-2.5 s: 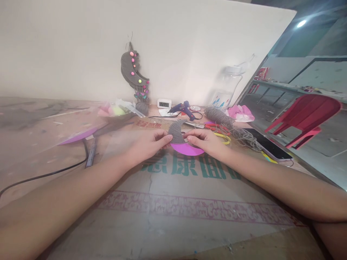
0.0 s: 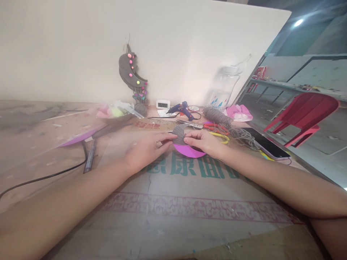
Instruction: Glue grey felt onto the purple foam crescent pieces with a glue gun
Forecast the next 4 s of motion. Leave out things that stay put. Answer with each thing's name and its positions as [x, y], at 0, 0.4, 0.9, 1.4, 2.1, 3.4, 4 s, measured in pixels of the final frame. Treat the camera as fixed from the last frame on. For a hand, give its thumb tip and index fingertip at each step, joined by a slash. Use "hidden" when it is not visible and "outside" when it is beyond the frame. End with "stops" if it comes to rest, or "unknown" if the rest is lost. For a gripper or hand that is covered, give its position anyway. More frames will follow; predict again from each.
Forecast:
left hand: [171, 143]/[177, 138] [170, 137]/[174, 133] [173, 140]/[168, 147] [171, 137]/[165, 146] [170, 137]/[165, 146] [171, 142]/[171, 138] [173, 142]/[169, 135]

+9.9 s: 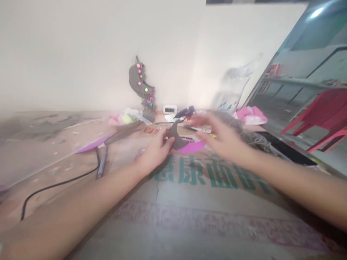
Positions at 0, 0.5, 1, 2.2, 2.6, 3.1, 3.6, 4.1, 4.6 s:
dark blue glue gun: [186, 113] [186, 113] [186, 113] [186, 113] [186, 113] [186, 113] [186, 113] [188, 114] [196, 106]
left hand: [177, 139]/[178, 132] [177, 137]/[175, 144] [186, 143]/[182, 139] [180, 138]/[179, 150] [182, 139]/[178, 150] [181, 138]/[176, 152] [178, 137]/[174, 148] [179, 137]/[174, 147] [177, 140]/[174, 147]
right hand: [195, 136]/[190, 125] [191, 147]/[194, 154] [190, 153]/[190, 157] [189, 146]/[192, 154] [189, 150]/[193, 157] [188, 151]/[194, 159] [201, 122]/[201, 117] [188, 121]/[191, 117] [193, 112]/[196, 111]

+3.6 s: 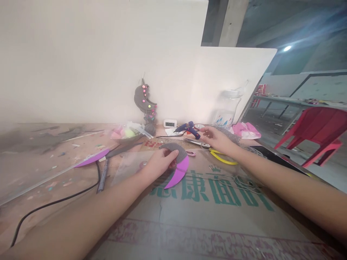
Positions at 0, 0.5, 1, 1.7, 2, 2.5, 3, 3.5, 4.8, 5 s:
dark blue glue gun: [188, 128] [187, 128] [195, 121] [207, 155] [205, 160] [203, 162] [203, 162] [203, 162] [205, 159] [205, 159]
right hand: [200, 136]/[200, 131] [187, 135]/[190, 131] [192, 126]/[194, 125] [201, 159]/[205, 161] [201, 166]/[205, 164] [199, 168]/[204, 165] [199, 168]/[203, 164] [198, 169]/[203, 164] [200, 165]/[204, 161] [200, 164]/[204, 160]

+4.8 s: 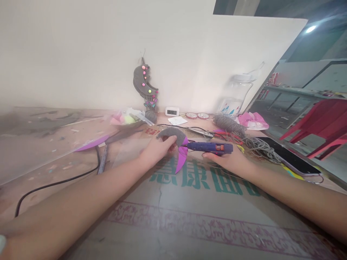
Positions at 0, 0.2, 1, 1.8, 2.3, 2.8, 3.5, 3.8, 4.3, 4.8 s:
dark blue glue gun: [210, 147] [211, 146] [210, 146] [211, 144] [212, 142] [213, 139] [211, 138] [216, 133] [201, 112] [191, 115]
right hand: [203, 154]/[207, 150] [203, 153]/[207, 149] [203, 153]/[205, 148] [205, 151]/[207, 145] [204, 148]/[209, 142] [206, 144]/[206, 138] [205, 144]/[207, 138] [209, 139]/[209, 136] [199, 117]/[200, 116] [190, 119]/[194, 122]

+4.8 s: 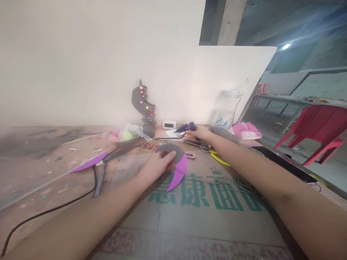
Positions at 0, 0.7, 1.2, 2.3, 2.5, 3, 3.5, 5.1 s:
purple foam crescent partly covered in grey: [181, 156] [178, 153] [181, 160] [183, 162] [184, 163] [184, 164] [185, 165] [185, 160]
loose strand of grey yarn: [245, 185] [193, 166] [191, 158] stops
left hand: [175, 152]/[173, 163] [173, 150]/[170, 160] [178, 156]/[173, 167] [180, 157]/[174, 170] [181, 159]/[175, 172] [182, 160]/[176, 173] [182, 161]/[176, 175] [183, 158]/[177, 166]
right hand: [186, 132]/[191, 134] [188, 173]/[189, 170] [191, 160]/[193, 164] [192, 158]/[193, 160] [192, 158]/[194, 160] [192, 158]/[193, 160] [193, 158]/[193, 160] [193, 159]/[190, 153]

